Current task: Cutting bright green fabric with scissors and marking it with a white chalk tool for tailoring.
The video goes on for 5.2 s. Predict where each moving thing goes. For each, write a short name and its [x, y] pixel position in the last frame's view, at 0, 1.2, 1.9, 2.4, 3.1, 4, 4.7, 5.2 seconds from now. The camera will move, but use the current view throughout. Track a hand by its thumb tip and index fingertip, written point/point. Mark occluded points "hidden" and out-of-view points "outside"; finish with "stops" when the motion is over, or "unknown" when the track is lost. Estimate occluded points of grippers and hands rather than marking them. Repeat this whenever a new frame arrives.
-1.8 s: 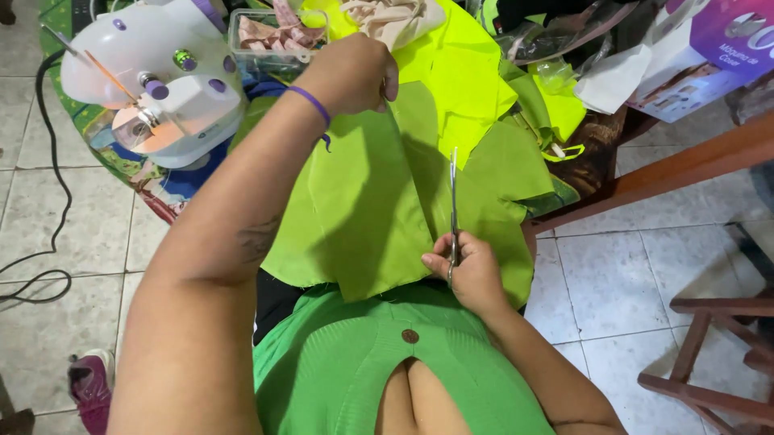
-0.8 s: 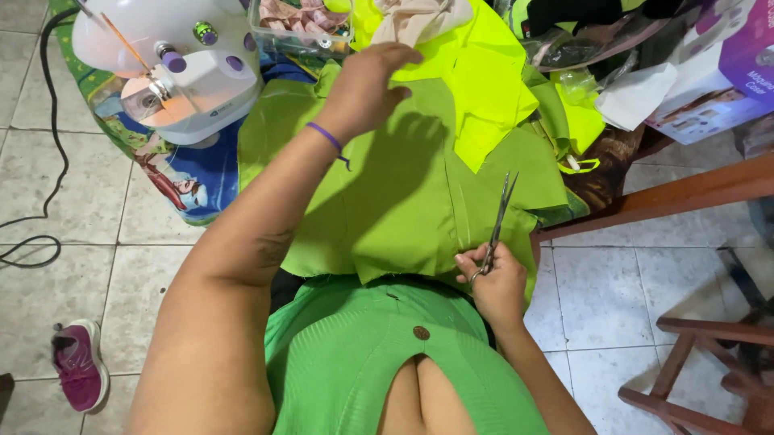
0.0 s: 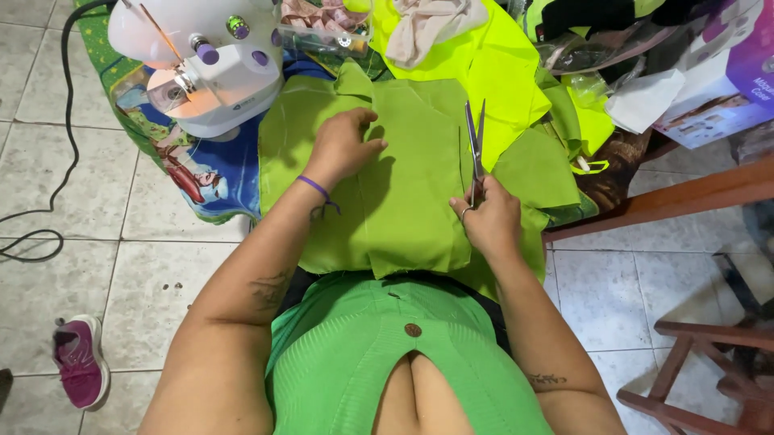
metal scissors: [476, 160] [343, 155] [385, 149] [383, 139] [370, 91] [351, 67] [379, 48] [389, 134]
small green fabric pattern piece: [415, 181] [337, 164] [330, 190] [329, 185] [326, 187] [326, 183] [327, 182] [332, 183]
left hand: [382, 142]/[374, 117] [322, 194]/[332, 182] [288, 206]/[283, 186] [273, 172]/[269, 145] [279, 194]/[277, 173] [287, 195]/[277, 163] [290, 195]/[276, 161] [296, 197]/[281, 166]
right hand: [455, 205]/[468, 202] [336, 203]/[348, 184] [375, 200]/[388, 185] [372, 186]/[382, 177] [356, 138]/[368, 129] [353, 117]/[359, 107] [361, 100]/[371, 91] [378, 190]/[400, 171]

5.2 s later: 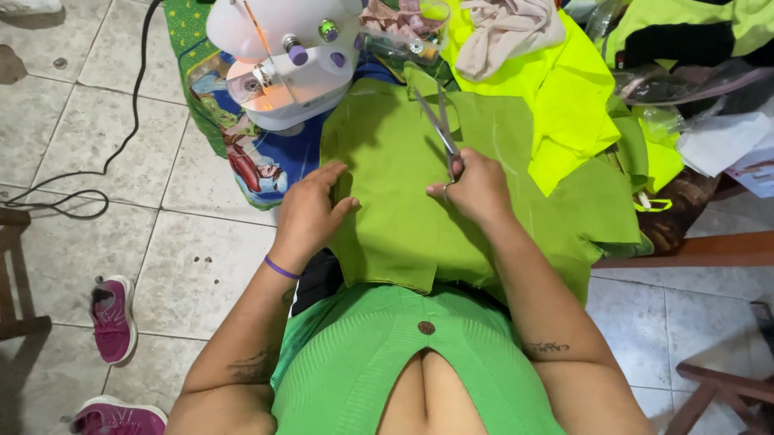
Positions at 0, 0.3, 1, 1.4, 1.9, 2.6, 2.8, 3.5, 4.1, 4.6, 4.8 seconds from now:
metal scissors: [450, 145] [448, 151] [534, 152] [539, 149] [556, 217] [545, 263] [530, 266] [543, 272] [498, 195] [588, 107] [560, 107]
small green fabric pattern piece: [387, 187] [402, 188] [465, 193] [468, 190] [466, 192] [470, 190] [470, 192] [478, 193] [473, 194] [462, 201] [434, 165]
left hand: [352, 197]/[341, 165] [366, 205]/[359, 167] [419, 192]/[420, 154] [421, 192]/[417, 159] [416, 199]/[410, 164] [424, 209]/[416, 169] [424, 207]/[418, 170] [431, 209]/[426, 174] [468, 227]/[485, 208] [432, 221]/[393, 149] [406, 209]/[407, 176]
right hand: [430, 199]/[455, 183] [431, 201]/[450, 193] [504, 186]/[519, 185] [512, 183]/[527, 183] [516, 255]/[541, 258] [506, 286]/[525, 289] [496, 290]/[514, 292] [496, 285]/[524, 291] [459, 217]/[488, 202] [515, 156]/[547, 149] [502, 126]/[528, 126]

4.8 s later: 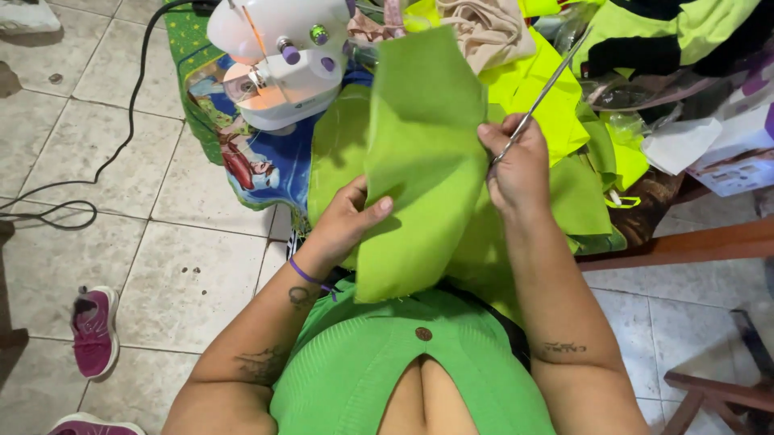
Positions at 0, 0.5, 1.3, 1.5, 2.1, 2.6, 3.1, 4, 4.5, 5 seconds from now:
metal scissors: [532, 109] [461, 125] [442, 111] [434, 116] [431, 187] [443, 164] [448, 107] [412, 68] [410, 76] [465, 125]
small green fabric pattern piece: [420, 163] [395, 192] [365, 184] [365, 184] [370, 184] [368, 184] [366, 190] [366, 184] stops
left hand: [393, 204]/[395, 175] [353, 205]/[342, 171] [314, 187]/[304, 164] [318, 191]/[308, 167] [319, 192]/[314, 173] [320, 192]/[313, 172] [320, 209]/[299, 186] [325, 241]/[319, 241] [324, 247]/[304, 237] [339, 262]/[332, 253]
right hand: [480, 127]/[505, 127] [431, 165]/[443, 158] [408, 142]/[424, 138] [406, 150]/[425, 145] [412, 235]/[424, 218] [416, 205]/[430, 199] [418, 153]/[435, 141] [384, 108]/[403, 98] [386, 114]/[402, 103] [429, 161]/[454, 154]

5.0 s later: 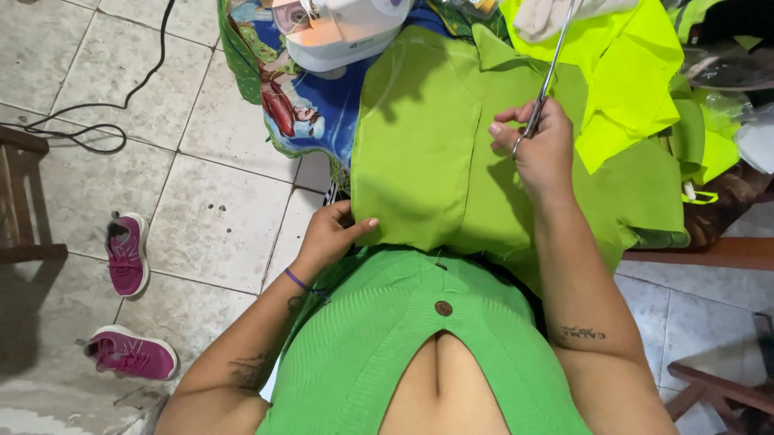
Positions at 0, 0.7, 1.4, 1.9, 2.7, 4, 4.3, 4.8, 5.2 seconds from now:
metal scissors: [544, 87] [468, 216] [476, 216] [499, 182] [491, 155] [475, 163] [473, 169] [484, 170] [572, 182]
left hand: [375, 223]/[368, 213] [357, 241]/[357, 233] [363, 243]/[361, 233] [394, 123]/[383, 101] [390, 77]/[377, 81] [395, 80]/[377, 69] [376, 107]/[366, 75] [373, 146]/[357, 121] [381, 131]/[369, 125]
right hand: [492, 126]/[523, 120] [449, 266]/[467, 249] [443, 251]/[465, 246] [466, 222]/[483, 215] [468, 199]/[487, 195] [459, 217]/[479, 208] [457, 220]/[483, 211] [462, 222]/[483, 213] [531, 225]/[554, 213]

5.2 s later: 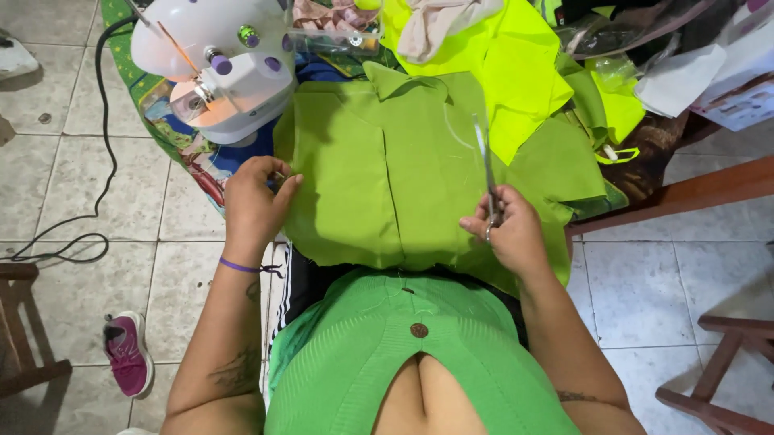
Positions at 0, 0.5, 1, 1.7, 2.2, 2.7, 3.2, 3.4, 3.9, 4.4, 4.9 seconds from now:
metal scissors: [489, 175] [499, 192] [559, 142] [554, 134] [538, 139] [538, 140] [538, 140] [538, 140] [538, 140] [537, 138] [569, 137]
small green fabric pattern piece: [339, 175] [422, 187] [460, 177] [431, 163] [431, 163] [525, 151] [606, 189] [584, 182] [582, 192] [614, 193] [614, 193]
large chalk-marked green fabric: [429, 181] [429, 181] [429, 181] [429, 181] [429, 181] [429, 181] [429, 181] [422, 166] [413, 153] [342, 99] [342, 99]
neon strip with gray reflective band: hidden hidden hidden hidden hidden hidden hidden hidden [491, 136] [481, 177] [450, 78]
left hand: [298, 178]/[287, 175] [378, 196]/[376, 191] [406, 158]/[399, 157] [387, 175]/[384, 159] [383, 177]/[378, 158] [385, 184]/[383, 155] [492, 238]/[515, 226] [512, 230]/[517, 229] [403, 85]/[395, 96] [479, 198]/[484, 182] [393, 50]/[395, 40]
right hand: [462, 225]/[482, 208] [462, 245]/[477, 212] [490, 177]/[527, 163] [531, 170]/[573, 146] [529, 175]/[545, 160] [565, 163]/[570, 170] [642, 183]/[663, 158] [549, 174]/[578, 157] [573, 159]/[588, 161] [526, 167]/[543, 168] [568, 170]/[575, 175]

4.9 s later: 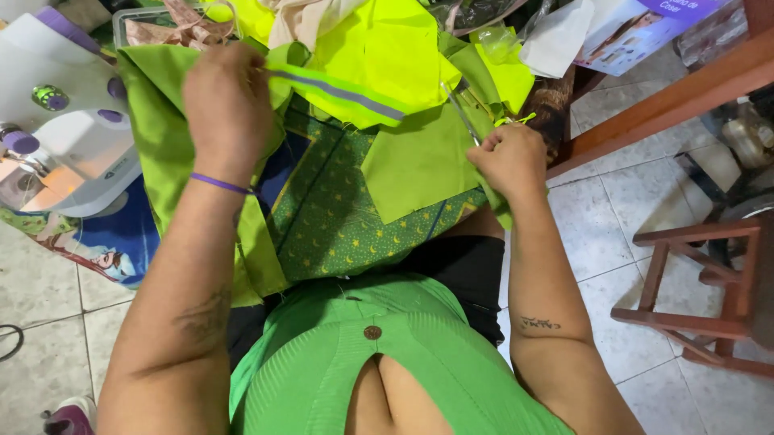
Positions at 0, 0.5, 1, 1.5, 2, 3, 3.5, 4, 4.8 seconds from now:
metal scissors: [469, 126] [498, 74] [485, 80] stops
small green fabric pattern piece: [496, 202] [496, 202] [496, 202] [462, 189] [441, 183] [443, 99] [483, 109] [519, 118] [498, 111]
long irregular green fabric remnant: [421, 163] [457, 157] [424, 179] [393, 160] [269, 138] [206, 140] [301, 131] [300, 108] [340, 143]
neon strip with gray reflective band: [333, 92] [241, 94] [241, 94] [241, 94] hidden hidden hidden hidden hidden
left hand: [260, 75]/[258, 65] [402, 217]/[403, 198] [390, 239]/[401, 231] [300, 225]/[308, 209] [61, 127]/[78, 124] outside unknown
right hand: [477, 158]/[484, 161] [503, 112]/[512, 112] [462, 152]/[496, 133] [482, 131]/[459, 116] [442, 101]/[450, 95] [554, 14]/outside outside [498, 11]/[510, 6] [501, 43]/[489, 28]

